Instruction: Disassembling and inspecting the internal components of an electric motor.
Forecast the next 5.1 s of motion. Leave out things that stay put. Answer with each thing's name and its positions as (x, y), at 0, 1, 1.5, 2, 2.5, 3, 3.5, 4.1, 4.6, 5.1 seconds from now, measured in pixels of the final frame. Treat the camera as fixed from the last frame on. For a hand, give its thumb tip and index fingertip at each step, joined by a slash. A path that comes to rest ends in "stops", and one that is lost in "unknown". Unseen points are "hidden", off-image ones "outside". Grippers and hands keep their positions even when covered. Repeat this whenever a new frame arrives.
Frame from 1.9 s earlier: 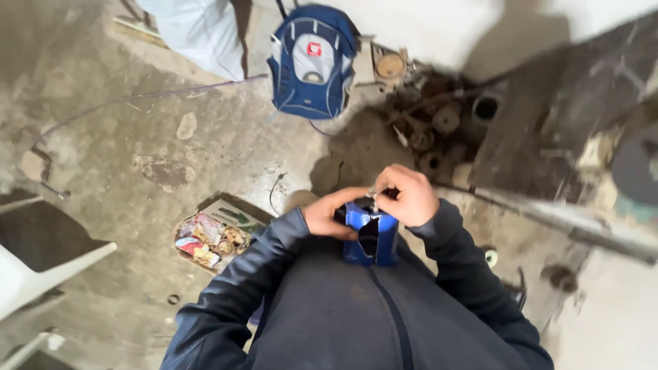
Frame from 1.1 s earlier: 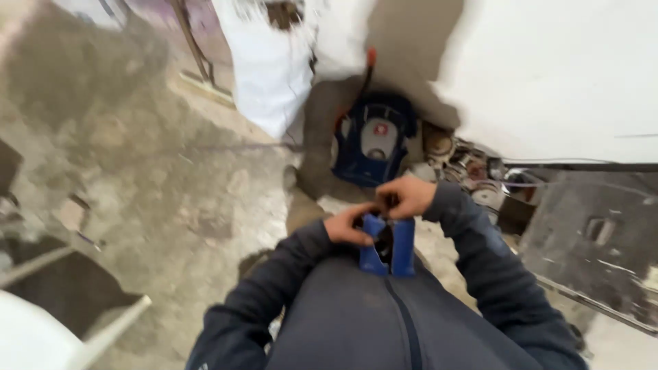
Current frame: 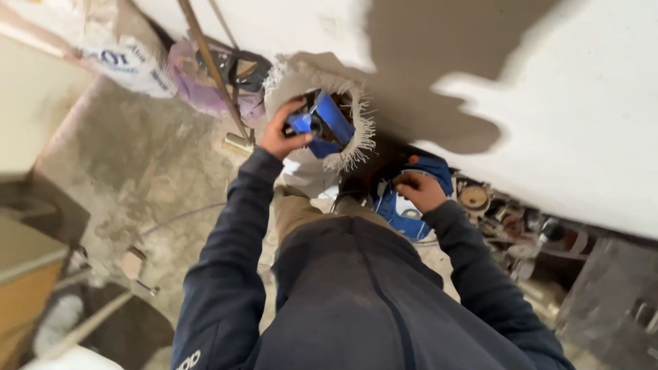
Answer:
blue split motor casing: (324, 123) (341, 142) (341, 142) (341, 142) (341, 142) (341, 142) hidden hidden hidden hidden
white frayed woven sack: (314, 128) (317, 140) (313, 145) (319, 140) (325, 137) (322, 131) (317, 131) (317, 131) hidden hidden
left hand: (310, 137)/(302, 101) (269, 139)/(267, 139) (265, 157)/(265, 157) (271, 124)/(271, 123) (274, 130)/(281, 125) (282, 137)/(295, 121) (302, 223)/(317, 212) (366, 285)/(370, 279) (458, 317)/(460, 311) (522, 351)/(521, 344)
right hand: (400, 187)/(396, 183) (345, 205)/(338, 215) (349, 152)/(353, 154) (356, 169)/(356, 168) (365, 160)/(360, 163) (327, 252)/(330, 255) (307, 323)/(307, 324) outside outside outside

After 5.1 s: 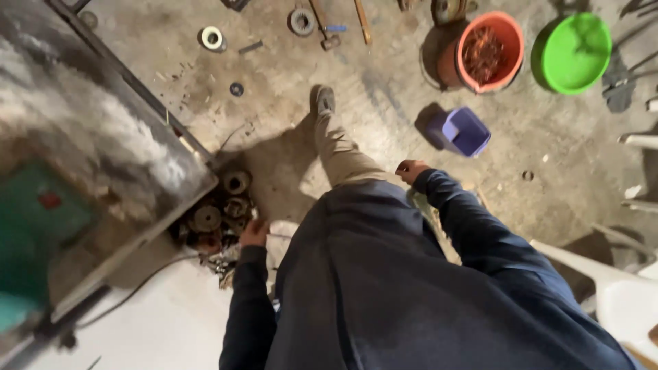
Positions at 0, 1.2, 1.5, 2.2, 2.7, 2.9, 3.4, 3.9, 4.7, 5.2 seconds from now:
copper-wound stator with yellowish end rings: (212, 39) (212, 39) (212, 39) (208, 40) outside outside outside outside outside outside
left hand: (268, 220)/(263, 215) (226, 117)/(227, 119) (219, 61)/(206, 59) (221, 52)/(202, 38) (199, 9)/outside outside outside outside outside outside
right hand: (395, 171)/(397, 171) (280, 20)/(289, 26) (213, 33)/(221, 32) (222, 23)/(222, 17) outside outside outside outside outside outside

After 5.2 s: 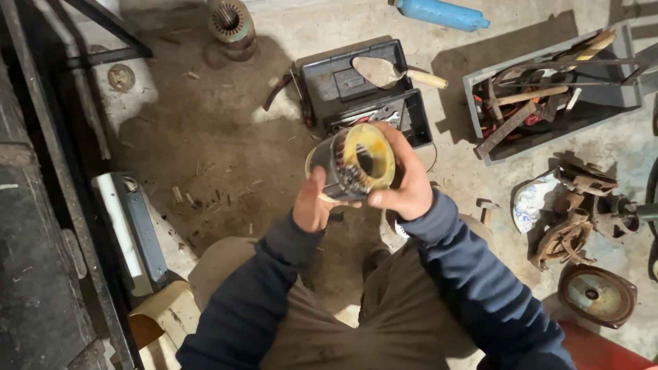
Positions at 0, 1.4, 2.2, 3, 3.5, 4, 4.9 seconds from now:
copper-wound stator with yellowish end rings: (351, 163) (338, 159) (341, 149) (373, 165) (372, 165) (359, 179) (358, 170)
left hand: (312, 168)/(343, 156) (342, 180)/(307, 155) (355, 191)/(295, 144) (374, 213)/(334, 153) (372, 204)/(331, 137) (310, 160)/(332, 144) (310, 160)/(342, 150)
right hand: (370, 201)/(368, 125) (360, 163)/(371, 147) (370, 163)/(387, 145) (410, 163)/(382, 121) (426, 159)/(387, 122) (366, 228)/(378, 156) (357, 225)/(382, 123)

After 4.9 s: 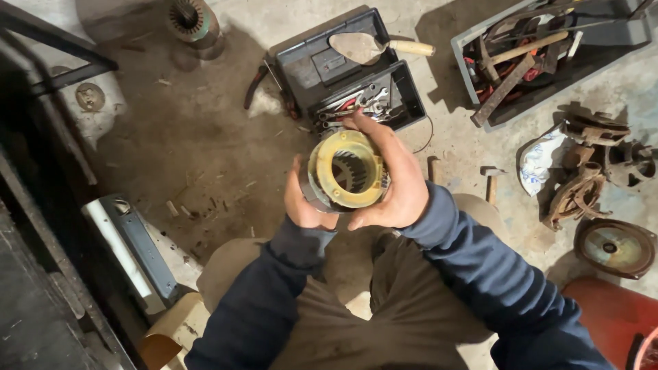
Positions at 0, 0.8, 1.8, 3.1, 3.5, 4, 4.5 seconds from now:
copper-wound stator with yellowish end rings: (343, 172) (336, 167) (349, 161) (364, 150) (379, 144) (360, 162) (355, 164)
left hand: (296, 159)/(329, 143) (278, 159)/(325, 141) (298, 162)/(340, 149) (362, 205)/(335, 136) (374, 212)/(344, 134) (304, 167)/(338, 137) (302, 168)/(331, 141)
right hand: (350, 231)/(363, 115) (337, 214)/(354, 113) (363, 166)/(358, 101) (417, 151)/(382, 83) (446, 131)/(396, 78) (374, 210)/(381, 113) (362, 211)/(371, 108)

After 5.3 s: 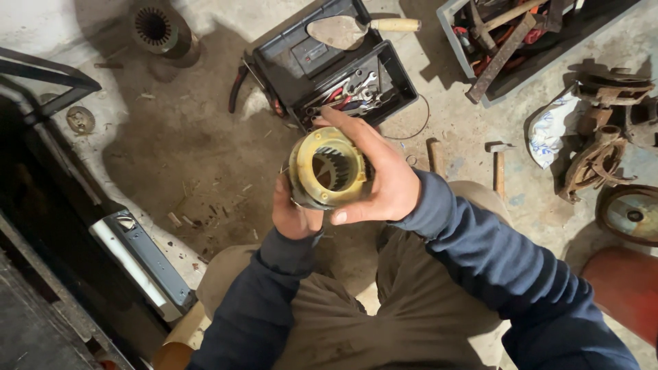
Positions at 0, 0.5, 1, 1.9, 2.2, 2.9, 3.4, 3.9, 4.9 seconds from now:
copper-wound stator with yellowish end rings: (327, 169) (320, 168) (339, 166) hidden hidden (303, 165) (314, 285) hidden hidden
blue-handled screwdriver: hidden hidden hidden (476, 205) (476, 205) (490, 208) (575, 277) outside hidden
left hand: (277, 178)/(307, 149) (268, 175)/(306, 145) (326, 201)/(291, 133) unknown
right hand: (335, 221)/(330, 110) (326, 215)/(328, 118) (343, 207)/(359, 116) (441, 212)/(444, 208) (419, 215)/(423, 216) (466, 213)/(486, 206) (578, 304)/(573, 292) outside unknown

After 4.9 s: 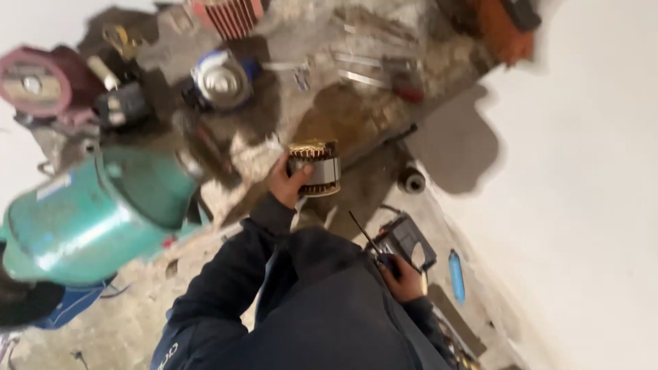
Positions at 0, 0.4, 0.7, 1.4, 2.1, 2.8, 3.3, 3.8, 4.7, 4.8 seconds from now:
copper-wound stator with yellowish end rings: (315, 169) (325, 121) (340, 127) (346, 102) (350, 105) (348, 107) (349, 105) (347, 108) (335, 106) (335, 107)
blue-handled screwdriver: (374, 245) (415, 171) (418, 135) (414, 112) (421, 136) (409, 139) (418, 133) (423, 118) (412, 99) (409, 99)
left hand: (309, 167)/(297, 143) (313, 117)/(307, 106) (336, 125)/(313, 119) (371, 114)/(321, 105) (361, 129)/(331, 84) (358, 118)/(346, 76) (358, 114)/(345, 77) (353, 121)/(343, 80) (344, 116)/(337, 78) (344, 118)/(337, 79)
right hand: (381, 264)/(388, 253) (422, 189)/(422, 180) (435, 146)/(431, 134) (438, 119)/(429, 106) (445, 142)/(436, 134) (435, 146)/(424, 140) (443, 137)/(432, 133) (441, 116)/(445, 118) (413, 90)/(442, 92) (412, 90)/(442, 90)

